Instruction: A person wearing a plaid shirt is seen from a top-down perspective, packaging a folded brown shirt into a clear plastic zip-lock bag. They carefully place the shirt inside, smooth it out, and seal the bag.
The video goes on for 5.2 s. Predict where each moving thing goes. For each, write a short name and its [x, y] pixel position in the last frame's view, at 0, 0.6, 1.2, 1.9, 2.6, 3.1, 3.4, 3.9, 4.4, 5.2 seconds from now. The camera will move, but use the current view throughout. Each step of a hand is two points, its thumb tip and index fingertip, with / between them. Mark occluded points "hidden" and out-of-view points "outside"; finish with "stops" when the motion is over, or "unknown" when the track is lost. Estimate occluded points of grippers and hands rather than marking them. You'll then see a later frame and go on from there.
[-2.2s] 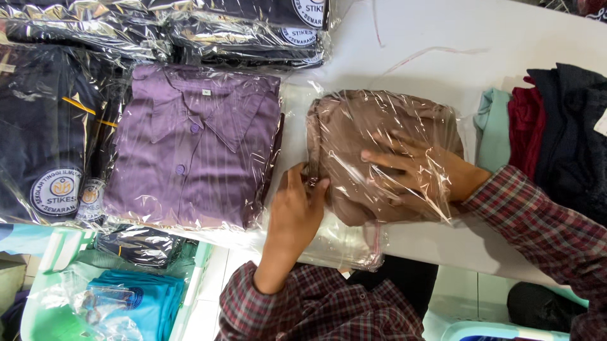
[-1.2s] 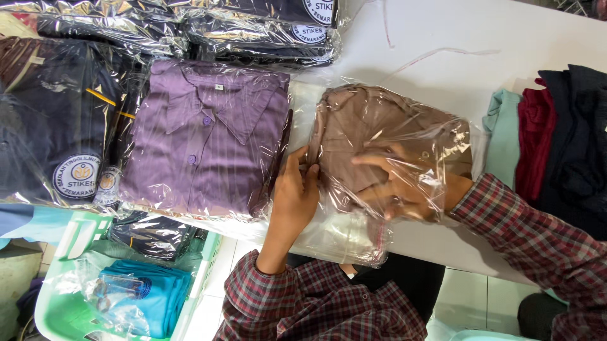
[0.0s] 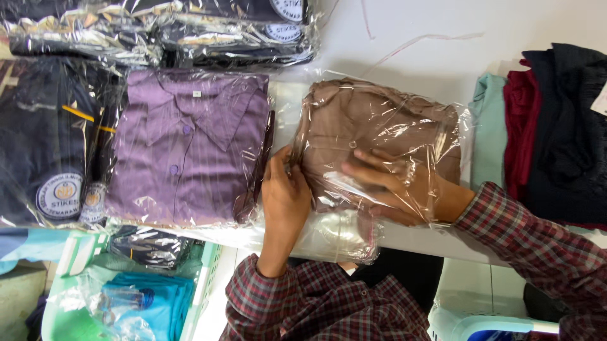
folded brown shirt: [379, 150] [385, 151] [384, 154] [398, 160] [397, 163] [403, 151] [409, 147] [389, 149] [385, 149] [393, 173]
clear plastic bag: [383, 150] [389, 151] [389, 154] [401, 161] [399, 164] [405, 152] [411, 148] [390, 147] [388, 143] [393, 168]
left hand: [293, 173]/[289, 154] [384, 196]/[364, 171] [384, 195]/[363, 170] [387, 202]/[369, 168] [445, 124]/[430, 112] [437, 86]/[427, 83] [391, 71]/[390, 70] [356, 59]/[351, 65] [334, 47]/[344, 50] [324, 58]/[320, 50]
right hand: [369, 197]/[346, 174] [399, 145]/[408, 110] [390, 157]/[405, 107] [459, 180]/[464, 149] [444, 260]/[438, 273] [436, 209]/[447, 198] [487, 176]/[512, 160] [466, 86]/[466, 83] [458, 85]/[459, 82] [463, 86]/[463, 89]

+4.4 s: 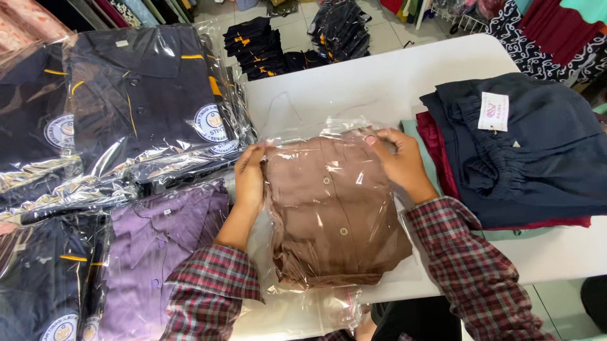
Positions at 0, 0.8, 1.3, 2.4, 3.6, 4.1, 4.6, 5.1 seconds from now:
folded brown shirt: [332, 210] [351, 227] [350, 227] [363, 232] [363, 229] [364, 231] [364, 231] [350, 229]
clear plastic bag: [332, 205] [349, 223] [350, 223] [364, 228] [364, 226] [364, 227] [364, 227] [350, 224]
left hand: [262, 147]/[270, 146] [260, 155]/[256, 150] [285, 158]/[284, 154] [385, 135]/[388, 132] [389, 127]/[395, 125] [392, 131]/[391, 132] [360, 114]/[363, 113] [317, 142]/[314, 136]
right hand: [369, 142]/[369, 140] [378, 139]/[381, 141] [379, 146]/[385, 138] [392, 137]/[387, 137] stops

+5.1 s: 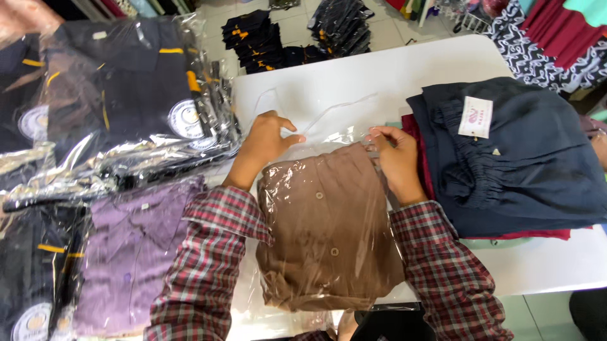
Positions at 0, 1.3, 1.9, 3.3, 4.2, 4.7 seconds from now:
left hand: [299, 139]/[296, 134] [302, 150]/[300, 141] [305, 133]/[306, 128] [320, 158]/[328, 145] [295, 157]/[294, 162] [255, 131]/[259, 137]

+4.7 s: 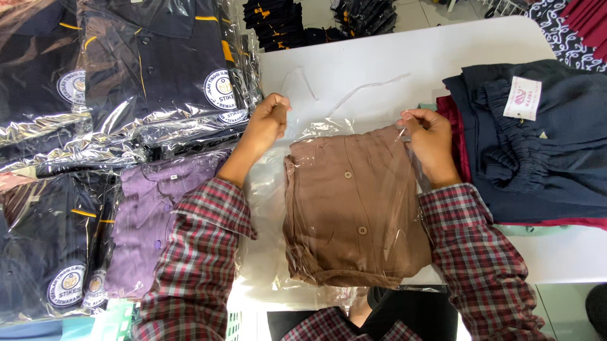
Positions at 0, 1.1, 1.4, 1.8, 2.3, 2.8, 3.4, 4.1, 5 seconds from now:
left hand: [287, 105]/[290, 111] [251, 159]/[251, 156] [297, 166]/[304, 153] [305, 171]/[303, 161] [308, 170]/[308, 158] [308, 166]/[303, 158] [293, 139]/[283, 137] [283, 141]/[283, 140] [280, 143]/[284, 144]
right hand: [406, 119]/[403, 117] [416, 115]/[421, 107] [385, 132]/[380, 132] [331, 136]/[322, 131] [298, 129]/[301, 129] [303, 117]/[304, 115] [406, 120]/[415, 121] [411, 128]/[412, 124] [408, 133]/[408, 134]

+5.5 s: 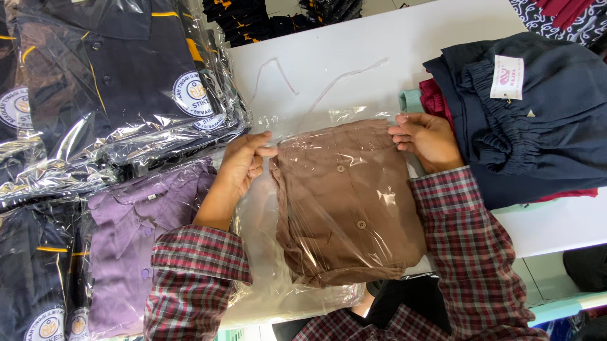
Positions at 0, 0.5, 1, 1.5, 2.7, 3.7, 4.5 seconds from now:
left hand: [270, 140]/[268, 144] [242, 144]/[242, 151] [285, 145]/[256, 132] [269, 140]/[267, 139] [268, 126]/[266, 132] [259, 139]/[259, 140] [264, 158]/[267, 159]
right hand: [400, 121]/[400, 122] [403, 116]/[400, 121] [393, 123]/[396, 120] [394, 122]/[396, 119] [393, 115]/[398, 111] [415, 126]/[412, 125] [413, 135]/[410, 134]

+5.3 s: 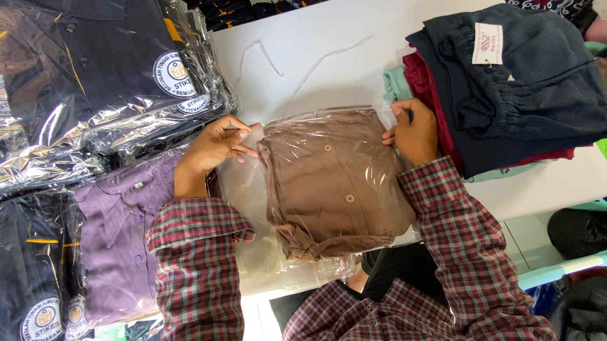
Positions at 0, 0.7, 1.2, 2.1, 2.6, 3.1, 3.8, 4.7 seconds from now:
left hand: [249, 135]/[252, 135] [247, 134]/[246, 126] [245, 133]/[241, 137] [346, 156]/[334, 125] [347, 159]/[339, 131] [346, 157]/[338, 131] [346, 160]/[340, 136] [344, 156]/[339, 130]
right hand: [399, 112]/[390, 112] [400, 111]/[396, 113] [402, 114]/[398, 116] [378, 102]/[374, 85] [341, 106]/[342, 99] [371, 93]/[364, 94] [362, 83]/[362, 87] [335, 112]/[330, 100]

